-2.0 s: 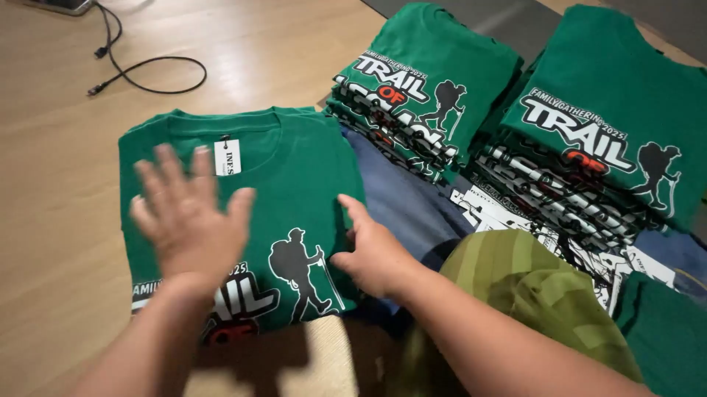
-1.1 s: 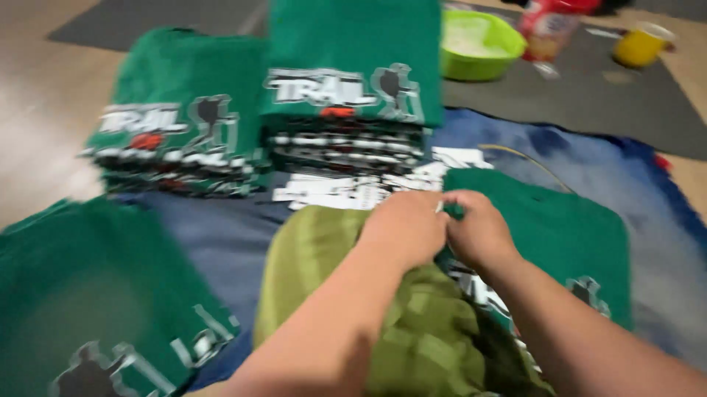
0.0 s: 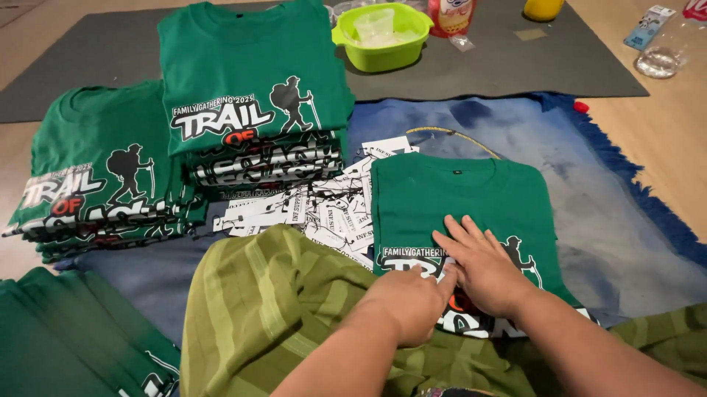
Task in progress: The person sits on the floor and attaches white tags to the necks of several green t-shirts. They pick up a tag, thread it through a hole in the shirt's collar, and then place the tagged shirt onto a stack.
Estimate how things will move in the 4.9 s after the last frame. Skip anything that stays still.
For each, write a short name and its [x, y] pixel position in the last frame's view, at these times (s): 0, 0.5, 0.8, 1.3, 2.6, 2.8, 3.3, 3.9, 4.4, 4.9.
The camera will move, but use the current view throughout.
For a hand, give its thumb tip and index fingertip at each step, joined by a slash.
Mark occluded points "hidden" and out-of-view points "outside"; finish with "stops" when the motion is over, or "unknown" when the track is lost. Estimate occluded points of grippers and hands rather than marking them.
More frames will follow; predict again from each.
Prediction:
folded green printed t-shirt: [464, 237] [466, 240] [469, 242] [464, 276] [459, 280] stops
white hang tag with black string: hidden hidden hidden hidden hidden hidden hidden [354, 193] [465, 215] [473, 206]
left hand: [422, 318]/[445, 267] [434, 276]/[435, 261] [426, 270]/[429, 280] [411, 241]/[408, 245] [330, 222]/[328, 218] [353, 238]/[346, 232] [349, 242]/[346, 235] [353, 187]/[349, 192] [439, 221]/[436, 215] [376, 220]/[376, 227]
right hand: [451, 267]/[437, 236] [459, 290]/[455, 275] [470, 293]/[456, 284] [448, 261]/[453, 282] [447, 242]/[450, 254] [445, 241]/[449, 252] [445, 241]/[449, 251] [446, 242]/[448, 251] [469, 205]/[472, 206] [499, 201]/[500, 204]

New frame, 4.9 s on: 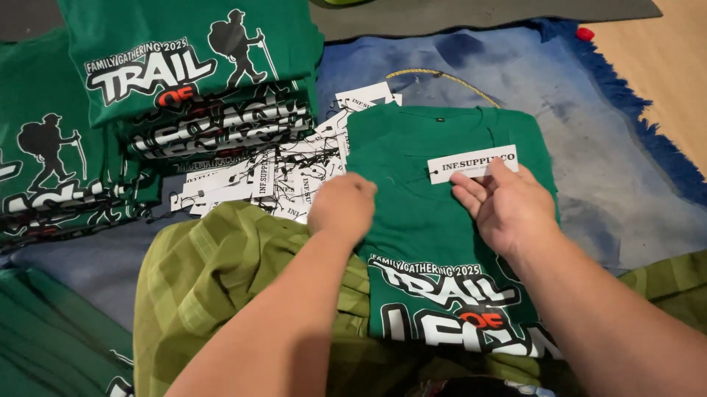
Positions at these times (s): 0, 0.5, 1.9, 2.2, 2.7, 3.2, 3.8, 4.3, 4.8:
white hang tag with black string: [473, 164] [506, 160] [519, 166] [520, 163] [520, 164] [522, 160] [535, 151] stops
left hand: [362, 187]/[363, 194] [425, 184]/[423, 191] [433, 189]/[431, 201] [435, 205]/[436, 198] [432, 199]/[440, 204] [435, 185]/[441, 194] [447, 157]/[445, 147] stops
right hand: [503, 157]/[504, 160] [509, 158]/[578, 129] [444, 201]/[436, 192] [453, 199]/[444, 198] [454, 199]/[443, 196] [457, 195]/[451, 192] [465, 155]/[461, 153] stops

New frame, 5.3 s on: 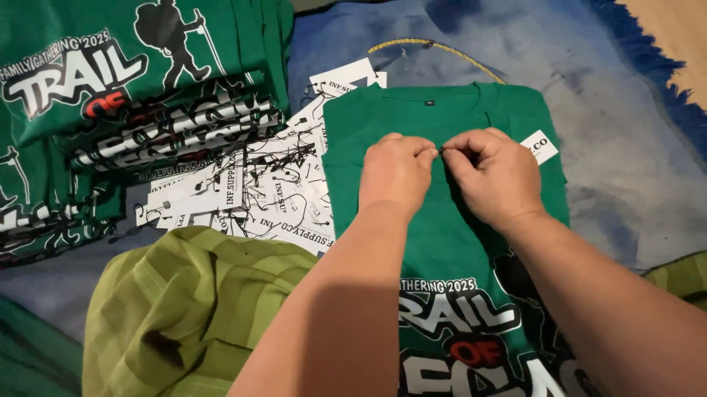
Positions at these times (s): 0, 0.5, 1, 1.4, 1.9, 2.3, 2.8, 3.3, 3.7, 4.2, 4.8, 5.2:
left hand: [427, 154]/[430, 151] [427, 156]/[432, 158] [427, 150]/[432, 165] [412, 147]/[427, 166] [410, 148]/[423, 166] [402, 148]/[417, 166] [405, 151]/[416, 163] [420, 150]/[421, 150] [423, 150]/[423, 149] stops

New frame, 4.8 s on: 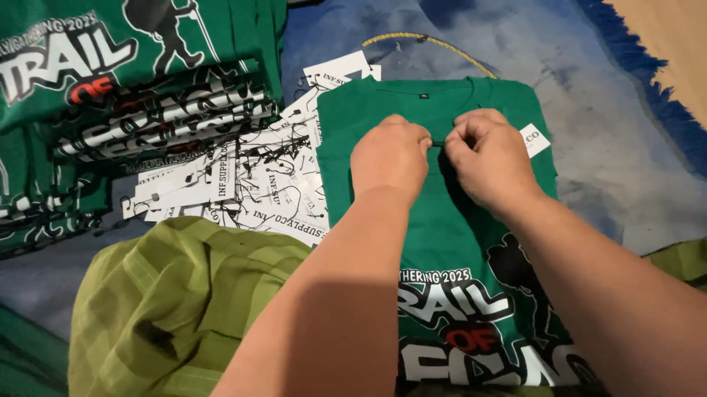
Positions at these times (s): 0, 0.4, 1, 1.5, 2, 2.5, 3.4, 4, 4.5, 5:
right hand: [454, 142]/[451, 150] [444, 146]/[445, 149] [442, 143]/[442, 142] [452, 140]/[451, 143] [451, 144]/[452, 145] [450, 148]/[451, 147] [451, 143]/[453, 142] [441, 141]/[445, 137] [449, 144]/[448, 138] [441, 145]/[440, 141]

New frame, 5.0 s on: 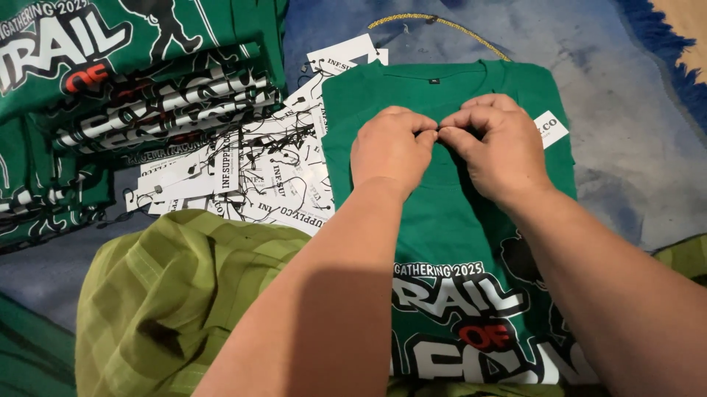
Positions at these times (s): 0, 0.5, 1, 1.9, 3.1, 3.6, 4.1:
left hand: [424, 137]/[432, 131] [431, 125]/[434, 125] [427, 137]/[435, 130] [434, 133]/[433, 130] [428, 130]/[432, 132] stops
right hand: [448, 135]/[446, 131] [463, 127]/[460, 127] [457, 135]/[454, 126] [462, 129]/[460, 131] [457, 131]/[457, 134] [455, 133]/[457, 136] [445, 130]/[446, 129]

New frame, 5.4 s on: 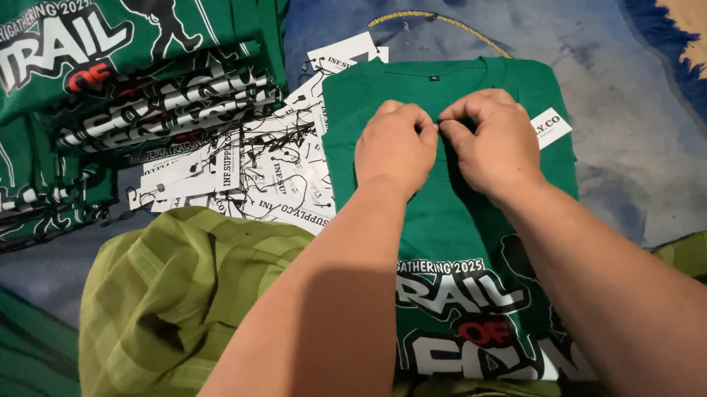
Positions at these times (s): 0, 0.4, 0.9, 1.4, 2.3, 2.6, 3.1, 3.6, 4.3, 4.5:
white hang tag with black string: [547, 129] [546, 130] [544, 129] [546, 131] [486, 154] [473, 152] [475, 174] [457, 173] [445, 136] [446, 126]
left hand: [425, 130]/[424, 140] [426, 128]/[428, 137] [425, 123]/[427, 136] [430, 111]/[438, 104] [379, 190]/[380, 187] [386, 200]/[394, 210] [427, 212]/[436, 223] [452, 221]/[454, 228] [390, 190]/[412, 166] [400, 177]/[409, 153]
right hand: [449, 127]/[447, 129] [444, 130]/[445, 121] [443, 129]/[442, 127] [448, 129]/[447, 126] [496, 177]/[498, 144] [476, 172]/[494, 154] [457, 170]/[482, 157] [456, 173]/[471, 161] [464, 137]/[476, 131] [468, 130]/[479, 125]

